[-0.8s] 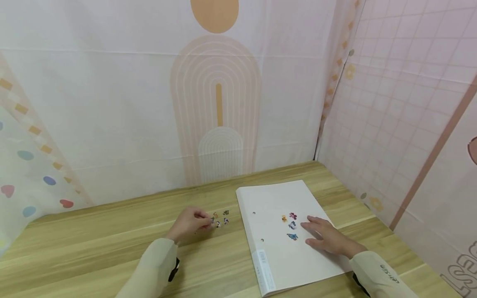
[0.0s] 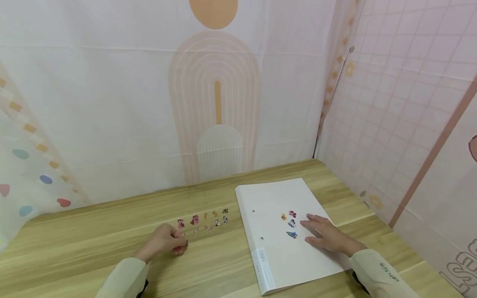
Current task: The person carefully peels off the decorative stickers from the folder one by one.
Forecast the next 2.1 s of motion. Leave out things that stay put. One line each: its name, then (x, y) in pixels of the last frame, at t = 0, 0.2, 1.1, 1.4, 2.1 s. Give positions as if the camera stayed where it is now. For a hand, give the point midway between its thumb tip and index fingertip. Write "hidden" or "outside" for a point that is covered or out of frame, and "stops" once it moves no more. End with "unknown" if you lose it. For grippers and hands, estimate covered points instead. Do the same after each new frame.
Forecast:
left hand: (175, 243) (172, 245) (171, 245) (171, 245) (208, 225)

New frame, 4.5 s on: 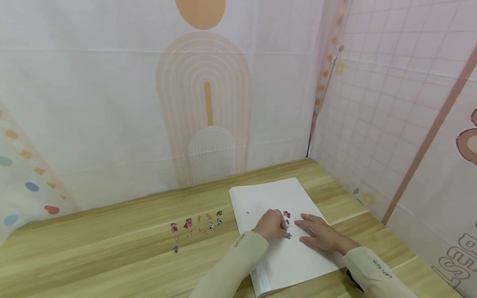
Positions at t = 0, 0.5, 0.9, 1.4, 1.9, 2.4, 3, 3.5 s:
larger bright blue cartoon sticker: (288, 236) (288, 236) (289, 235) (289, 235) (289, 236) (288, 235) (285, 233) (276, 230)
left hand: (275, 233) (274, 234) (275, 233) (276, 233) (277, 234) (276, 235) (272, 231) (262, 228)

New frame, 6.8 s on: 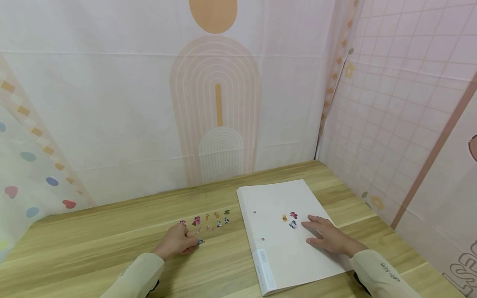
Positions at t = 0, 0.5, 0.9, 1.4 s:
left hand: (185, 243) (187, 242) (187, 242) (195, 240)

